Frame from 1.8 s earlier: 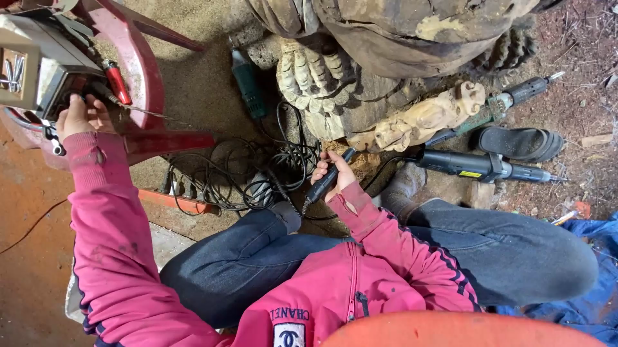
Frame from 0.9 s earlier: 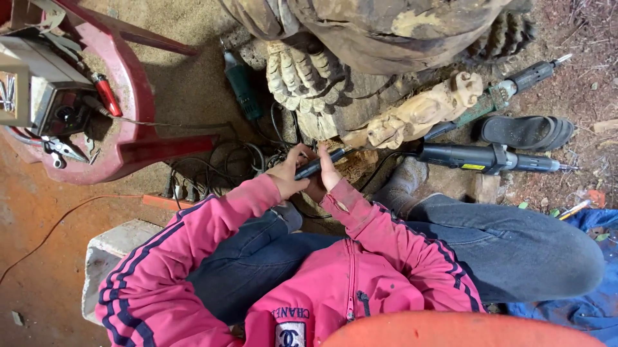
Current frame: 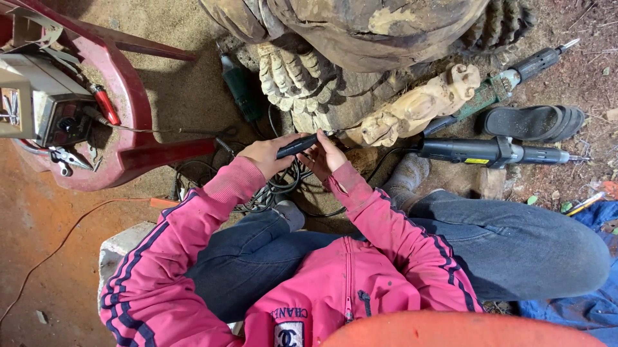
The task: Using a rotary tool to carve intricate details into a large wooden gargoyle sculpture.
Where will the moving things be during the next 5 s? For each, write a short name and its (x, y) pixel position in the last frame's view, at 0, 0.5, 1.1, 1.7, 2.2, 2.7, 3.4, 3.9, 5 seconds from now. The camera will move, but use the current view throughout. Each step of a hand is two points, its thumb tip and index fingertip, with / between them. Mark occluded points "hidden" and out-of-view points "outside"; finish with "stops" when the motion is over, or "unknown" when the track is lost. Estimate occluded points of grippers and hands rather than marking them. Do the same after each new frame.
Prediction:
black rotary carving handpiece: (295, 147) (303, 147) (299, 147) (304, 146) (305, 146) (299, 149) (354, 164) stops
left hand: (294, 162)/(302, 136) (303, 160)/(314, 132) (294, 161)/(302, 136) (300, 161)/(307, 136) (302, 161)/(309, 136) (294, 163)/(300, 138) (360, 182)/(354, 181) (364, 183)/(358, 180) (363, 187)/(354, 182)
right hand: (322, 130)/(305, 136) (329, 128)/(313, 133) (323, 130)/(311, 135) (328, 128)/(314, 135) (329, 127)/(314, 134) (320, 129)/(310, 136) (346, 142)/(350, 160) (340, 141)/(344, 153) (343, 146)/(341, 153)

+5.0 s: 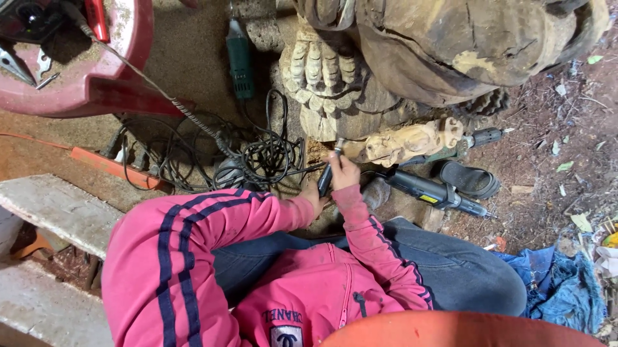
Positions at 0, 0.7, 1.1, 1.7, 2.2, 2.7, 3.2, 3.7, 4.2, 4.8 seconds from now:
black rotary carving handpiece: (328, 173) (329, 171) (329, 171) (333, 169) (332, 170) (335, 167) (321, 165) (294, 156) (298, 146) (290, 117)
left hand: (327, 197)/(318, 190) (325, 195)/(317, 187) (325, 196)/(318, 187) (329, 196)/(320, 186) (329, 197)/(320, 188) (330, 193)/(322, 184) (322, 188)/(313, 180) (289, 178)/(279, 172) (297, 159)/(287, 159) (288, 124)/(293, 104)
right hand: (331, 155)/(324, 161) (333, 153)/(323, 157) (333, 151)/(323, 155) (338, 151)/(328, 157) (337, 151)/(328, 154) (339, 147)/(330, 157) (321, 144)/(317, 156) (296, 132)/(294, 147) (305, 119)/(303, 136) (310, 99)/(303, 114)

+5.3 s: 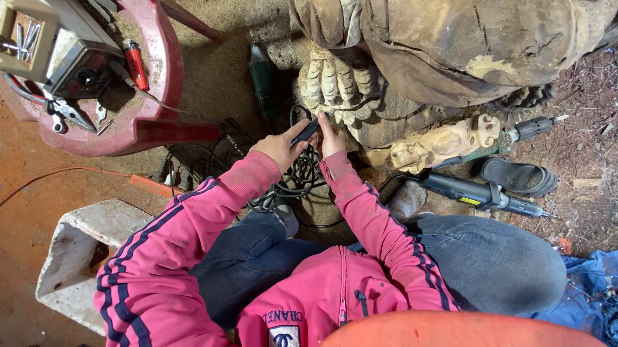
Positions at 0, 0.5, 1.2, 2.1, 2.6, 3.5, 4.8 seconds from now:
right hand: (320, 113)/(319, 129) (329, 112)/(325, 130) (317, 112)/(314, 133) (309, 110)/(307, 114) (307, 109)/(306, 110) (315, 109)/(311, 108) (314, 111)/(312, 115)

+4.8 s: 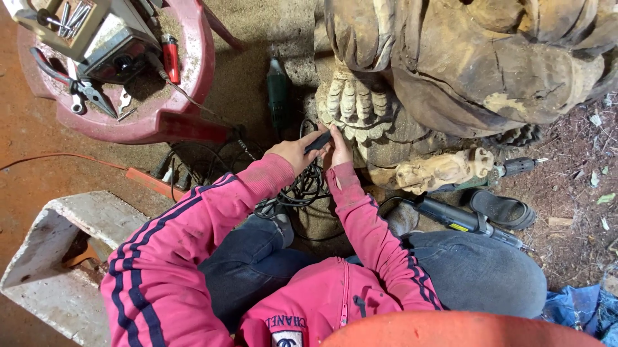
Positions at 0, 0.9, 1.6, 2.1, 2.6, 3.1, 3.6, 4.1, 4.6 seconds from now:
right hand: (332, 125)/(328, 128) (340, 136)/(338, 147) (339, 133)/(334, 143) (337, 133)/(334, 142) (336, 130)/(331, 138) (337, 126)/(332, 136) (339, 129)/(332, 138) (337, 130)/(332, 136) (334, 132)/(331, 137)

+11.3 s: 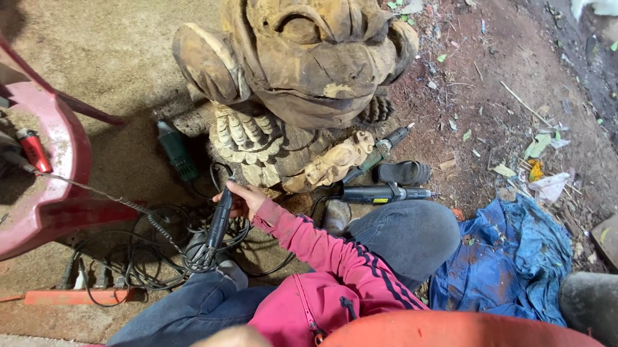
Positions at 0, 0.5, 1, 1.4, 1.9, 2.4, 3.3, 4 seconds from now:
black rotary carving handpiece: (221, 216) (219, 220) (220, 221) (220, 221) (223, 219) (221, 213) hidden (227, 203)
right hand: (228, 180)/(220, 194) (227, 184)/(219, 200) (228, 185)/(220, 199) (227, 184)/(219, 199) (230, 182)/(223, 195) (227, 187)/(216, 201) (235, 187)/(220, 221) (234, 186)/(236, 194)

